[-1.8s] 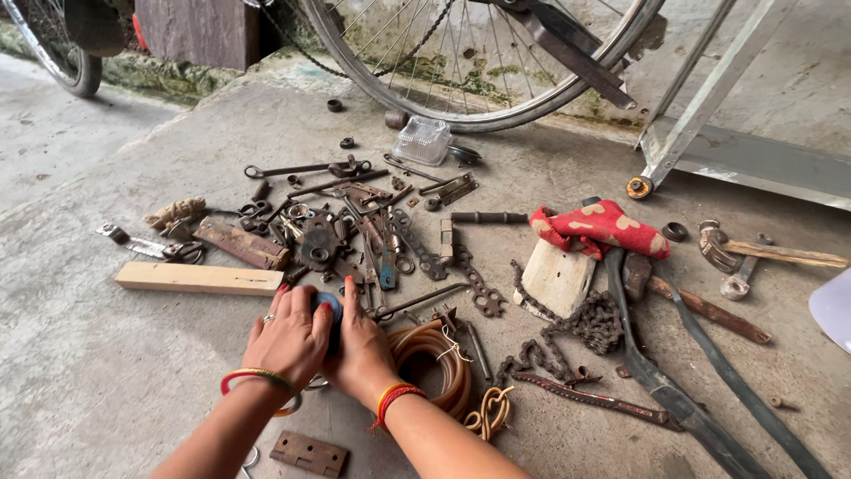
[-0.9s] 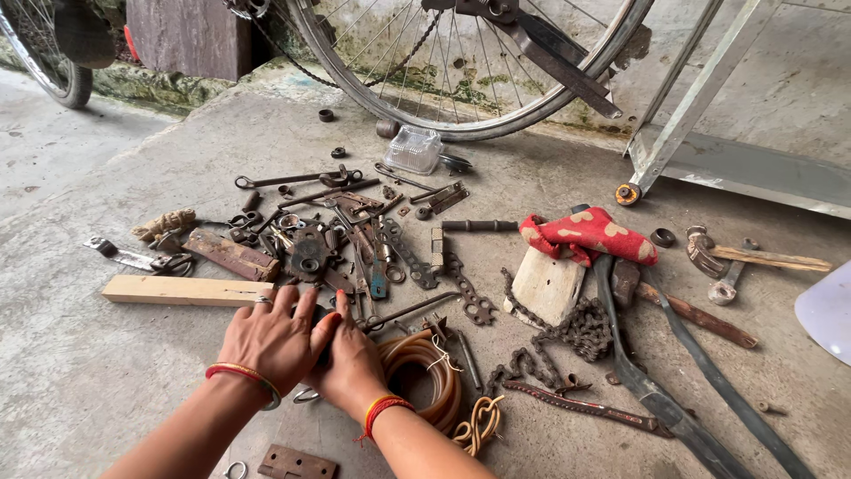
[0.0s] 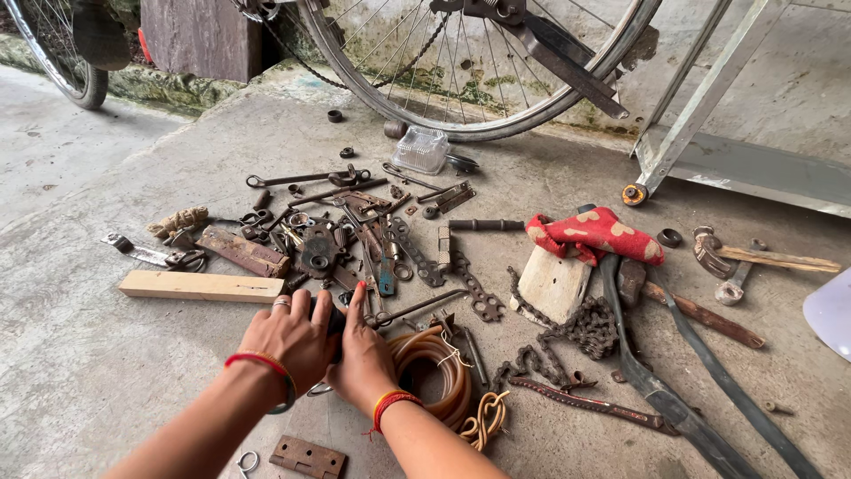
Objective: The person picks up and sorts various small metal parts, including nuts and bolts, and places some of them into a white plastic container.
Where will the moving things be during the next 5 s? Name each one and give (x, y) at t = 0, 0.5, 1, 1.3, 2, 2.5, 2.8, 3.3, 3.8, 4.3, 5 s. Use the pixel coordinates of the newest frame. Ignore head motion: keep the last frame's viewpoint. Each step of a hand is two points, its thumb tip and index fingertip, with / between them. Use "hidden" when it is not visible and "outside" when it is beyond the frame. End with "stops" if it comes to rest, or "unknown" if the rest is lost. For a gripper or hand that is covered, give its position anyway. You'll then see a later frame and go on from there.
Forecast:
blue lidded jar: (334, 330) (308, 342) (310, 344) (319, 329) (324, 372) (319, 328) (330, 346) (371, 319) (407, 328) (472, 312) (657, 293)
left hand: (334, 331)/(321, 288) (310, 342)/(286, 305) (325, 336)/(309, 309) (329, 299)/(300, 301) (324, 381)/(320, 336) (325, 315)/(296, 309) (340, 344)/(310, 316) (328, 296)/(354, 286) (374, 302)/(403, 300) (450, 283)/(471, 281) (640, 273)/(647, 269)
right hand: (330, 366)/(372, 282) (297, 387)/(324, 299) (295, 397)/(329, 313) (298, 387)/(340, 302) (326, 437)/(334, 335) (324, 382)/(340, 289) (335, 409)/(346, 308) (354, 360)/(392, 283) (395, 361)/(426, 297) (467, 341)/(495, 284) (656, 303)/(685, 273)

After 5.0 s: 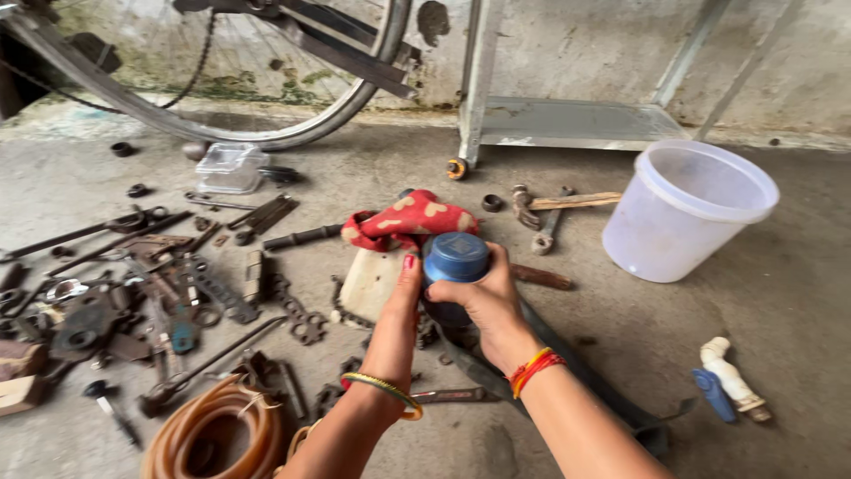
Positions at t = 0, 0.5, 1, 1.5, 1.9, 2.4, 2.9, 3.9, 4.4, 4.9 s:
blue lidded jar: (453, 274) (585, 288) (587, 288) (586, 284) (604, 299) stops
left hand: (404, 267)/(428, 257) (568, 278)/(565, 281) (581, 282)/(574, 284) (577, 273)/(571, 273) (559, 258)/(554, 259) (488, 251)/(489, 250) (370, 266)/(382, 266) (109, 419)/(100, 420) (118, 383)/(102, 358) (120, 357)/(119, 348)
right hand: (434, 291)/(465, 251) (564, 286)/(608, 265) (577, 288)/(618, 268) (603, 268)/(635, 252) (597, 247)/(616, 239) (532, 242)/(545, 231) (423, 259)/(429, 247) (153, 410)/(149, 397) (145, 396)/(123, 369) (149, 399)/(155, 384)

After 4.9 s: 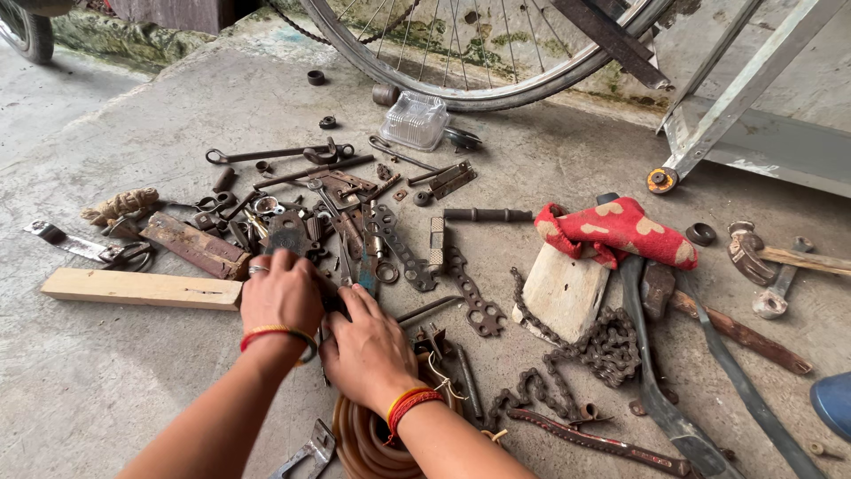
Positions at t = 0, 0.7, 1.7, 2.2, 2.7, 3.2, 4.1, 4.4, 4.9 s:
small metal scissors: hidden (359, 324) (360, 333) (424, 303) (536, 260) (803, 226) hidden hidden hidden
left hand: (305, 286)/(303, 277) (297, 331)/(311, 312) (366, 352)/(345, 353) (413, 324)/(405, 305) (543, 285)/(523, 258) (847, 238)/(779, 224) outside outside (567, 263)/(566, 256)
right hand: (334, 341)/(336, 325) (356, 396)/(363, 373) (375, 363)/(383, 351) (426, 317)/(431, 295) (542, 280)/(541, 256) (799, 243)/(790, 220) outside outside (577, 272)/(555, 254)

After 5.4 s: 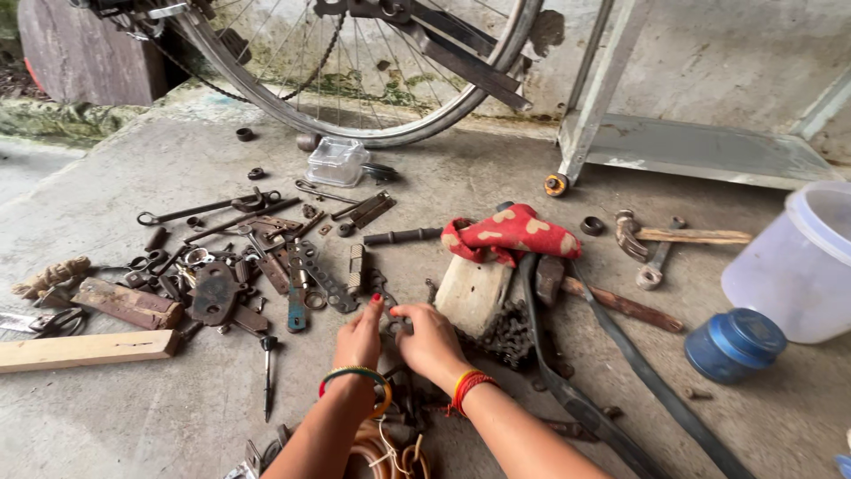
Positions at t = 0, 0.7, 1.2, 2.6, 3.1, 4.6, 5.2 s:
dark oval metal plate: (213, 293) (213, 293) (213, 293) (222, 278) (214, 322) (197, 405) (208, 420)
left hand: (377, 299)/(382, 315) (358, 332)/(361, 327) (296, 374)/(299, 374) (240, 298)/(227, 274) (248, 346)/(225, 323) (257, 420)/(253, 406) (272, 410)/(275, 408)
right hand: (400, 333)/(396, 311) (387, 359)/(394, 338) (318, 398)/(302, 376) (240, 338)/(239, 282) (267, 356)/(246, 331) (295, 397)/(298, 383) (301, 395)/(295, 390)

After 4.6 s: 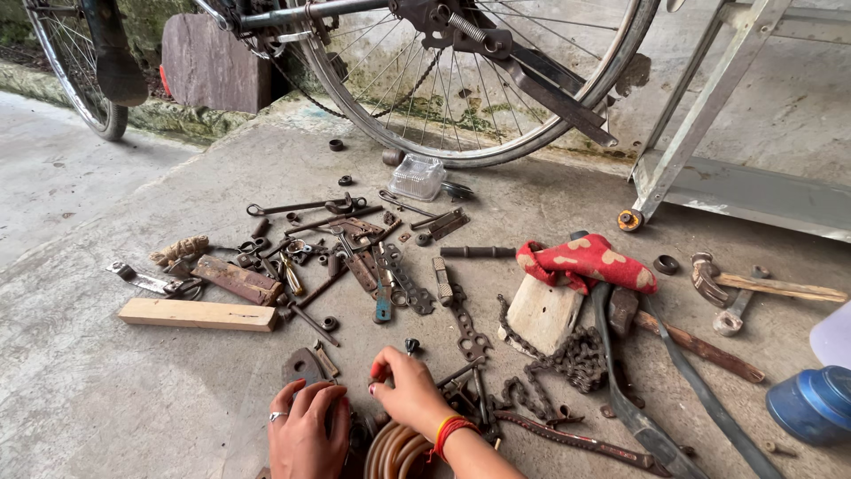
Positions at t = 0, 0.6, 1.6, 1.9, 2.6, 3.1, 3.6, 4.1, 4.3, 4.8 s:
white plastic bucket: (834, 337) (834, 337) (834, 337) (834, 337) (834, 337) (834, 337) (834, 337) outside outside (791, 205)
small metal nut: (376, 381) (378, 380) (426, 366) (426, 368) (540, 299) (719, 253) outside hidden hidden hidden
left hand: (343, 402)/(340, 389) (357, 395)/(359, 394) (420, 365)/(420, 360) (419, 366)/(418, 361) (530, 299)/(532, 294) (717, 257)/(711, 252) outside outside outside (686, 218)/(704, 214)
right hand: (374, 387)/(378, 375) (381, 386)/(376, 381) (431, 371)/(423, 364) (430, 373)/(423, 364) (540, 307)/(533, 297) (727, 255)/(714, 244) outside outside outside (726, 220)/(740, 210)

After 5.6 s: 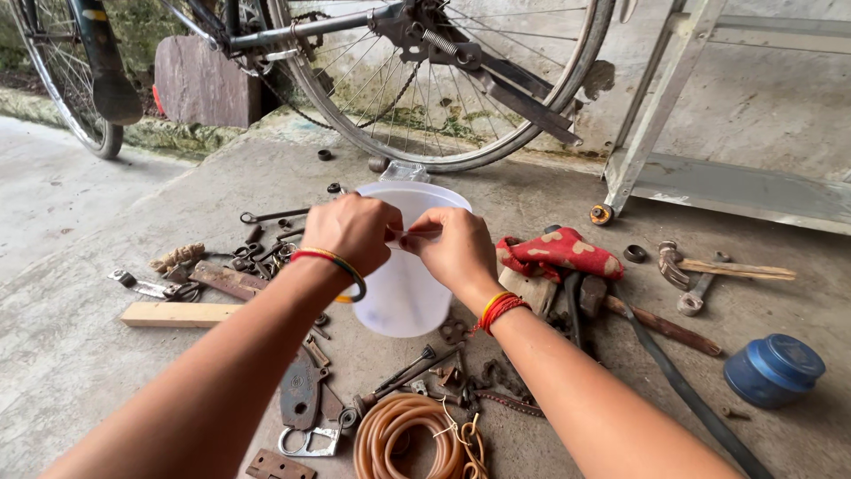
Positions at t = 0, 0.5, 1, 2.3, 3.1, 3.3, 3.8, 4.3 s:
white plastic bucket: (406, 259) (416, 261) (483, 236) (466, 239) stops
dark oval metal plate: (299, 389) (299, 389) (299, 389) (299, 389) (311, 365) (314, 360) (285, 368) (275, 380)
left hand: (375, 240)/(392, 235) (386, 247)/(401, 241) (457, 253)/(472, 247) (445, 258)/(457, 244) (336, 370)/(330, 352) (337, 385)/(329, 352) (292, 398)/(294, 363) (329, 375)/(320, 344)
right hand: (399, 241)/(411, 236) (414, 249)/(422, 244) (481, 253)/(492, 248) (457, 252)/(471, 247) (370, 373)/(362, 357) (355, 396)/(353, 387) (340, 412)/(350, 394) (351, 378)/(352, 374)

